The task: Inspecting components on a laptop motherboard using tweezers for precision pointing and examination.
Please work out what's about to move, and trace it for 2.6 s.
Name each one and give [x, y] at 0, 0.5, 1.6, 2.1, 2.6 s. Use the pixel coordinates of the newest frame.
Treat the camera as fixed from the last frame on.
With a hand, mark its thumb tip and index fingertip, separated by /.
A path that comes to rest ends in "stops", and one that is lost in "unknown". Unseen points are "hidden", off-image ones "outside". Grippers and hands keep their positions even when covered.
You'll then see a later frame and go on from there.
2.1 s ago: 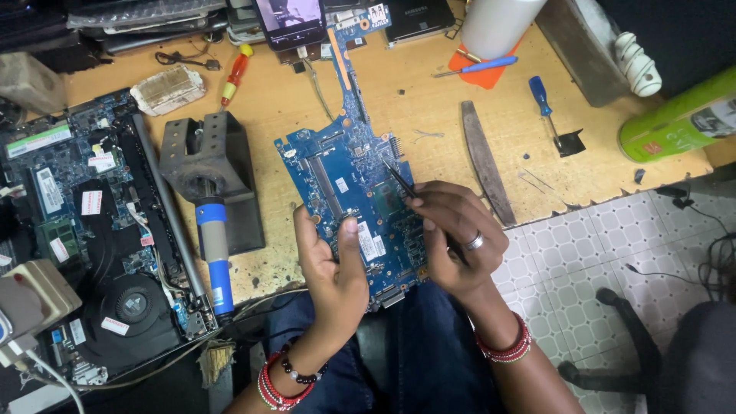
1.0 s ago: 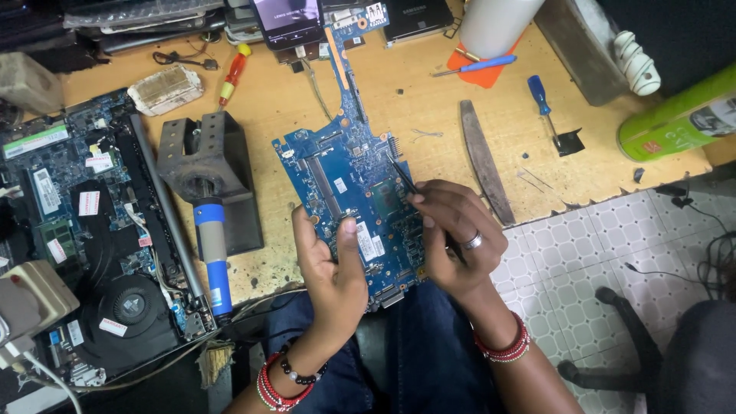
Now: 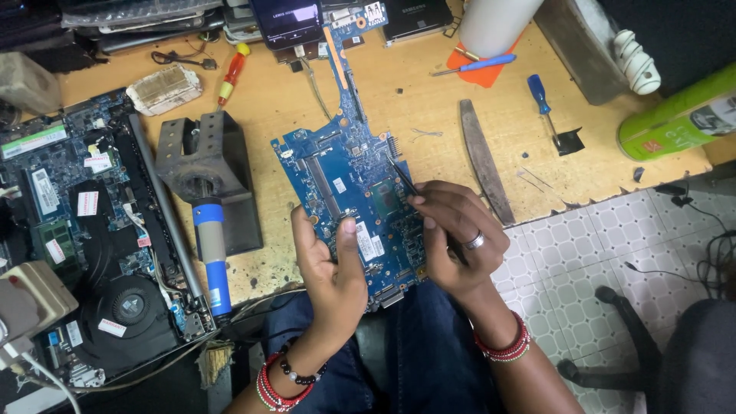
left hand: [350, 230]/[297, 205] [349, 228]/[317, 199] [350, 232]/[322, 200] stops

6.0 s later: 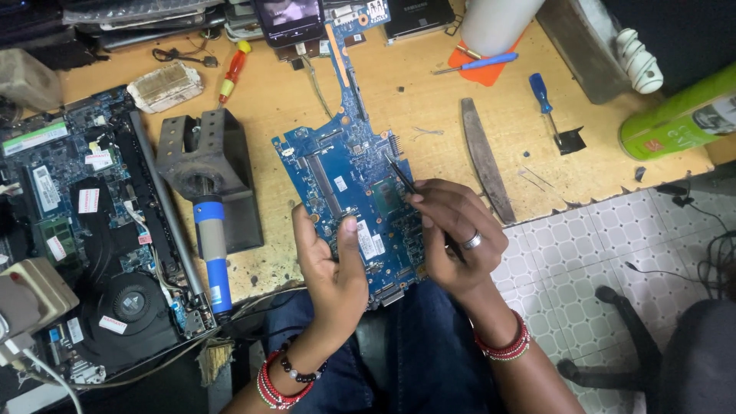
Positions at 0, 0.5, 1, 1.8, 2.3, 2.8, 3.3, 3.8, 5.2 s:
black tweezers: [422, 202] [424, 202] [425, 202] [424, 206] [421, 205] [436, 212] [442, 213] [450, 208] [454, 199]
right hand: [428, 211]/[413, 204] [429, 213]/[414, 204] [429, 211]/[413, 203] [426, 213]/[413, 204] [428, 213]/[413, 207] [436, 215]/[424, 206] [437, 216]/[437, 204] [444, 209]/[444, 194] [445, 201]/[440, 187]

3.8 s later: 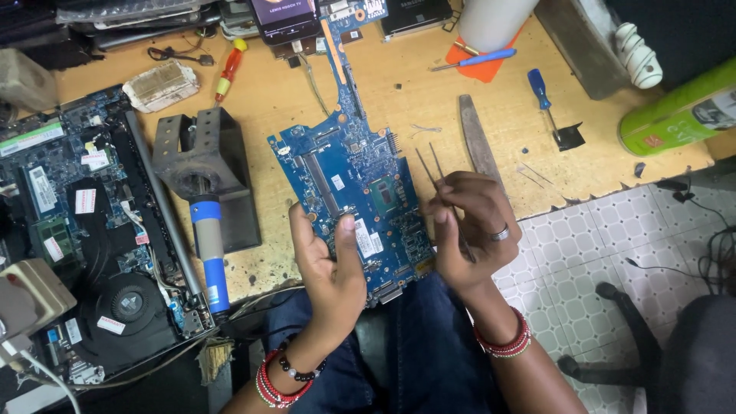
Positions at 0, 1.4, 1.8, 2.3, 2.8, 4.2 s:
right hand: [444, 206]/[444, 190] [445, 198]/[440, 183] [445, 199]/[439, 185] [456, 199]/[447, 187] [456, 204]/[449, 193] [423, 209]/[423, 203]

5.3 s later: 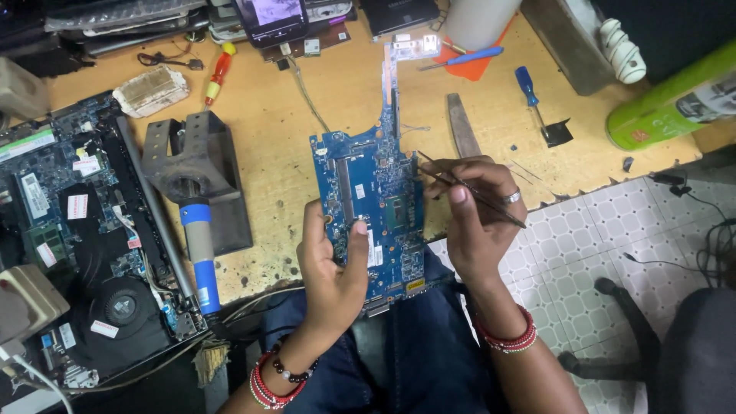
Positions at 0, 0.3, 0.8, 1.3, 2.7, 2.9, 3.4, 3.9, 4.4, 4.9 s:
black tweezers: [469, 191] [464, 193] [460, 194] [458, 196] stops
right hand: [455, 187]/[456, 173] [447, 187]/[447, 179] [443, 184]/[444, 180] [443, 188]/[444, 182] stops

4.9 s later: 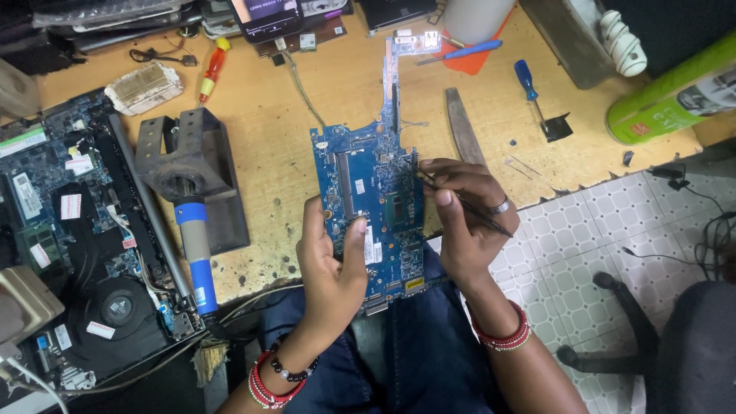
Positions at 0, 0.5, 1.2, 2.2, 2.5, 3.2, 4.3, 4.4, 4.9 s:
black tweezers: [457, 199] [457, 197] [457, 195] [455, 196] [456, 195] [468, 188] stops
right hand: [440, 188]/[437, 181] [441, 187]/[439, 181] [439, 183]/[439, 178] [439, 185]/[437, 178] [439, 184]/[439, 175] [451, 183]/[454, 171] [461, 181]/[450, 173] [459, 182]/[450, 173] [456, 184]/[446, 179]

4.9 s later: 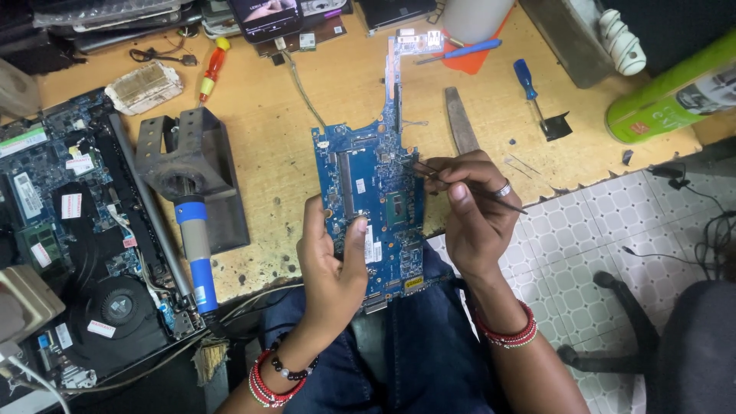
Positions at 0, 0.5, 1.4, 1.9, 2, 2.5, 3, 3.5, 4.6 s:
black tweezers: [466, 187] [465, 188] [472, 191] [474, 187] [474, 188] [479, 184] [479, 183] [475, 184] [479, 200]
right hand: [455, 183]/[445, 178] [453, 184]/[443, 179] [459, 181]/[455, 169] [467, 177]/[447, 171] [468, 177]/[446, 173] [476, 172]/[464, 169] [478, 167]/[470, 173] [469, 169]/[463, 171] [461, 186]/[469, 185]

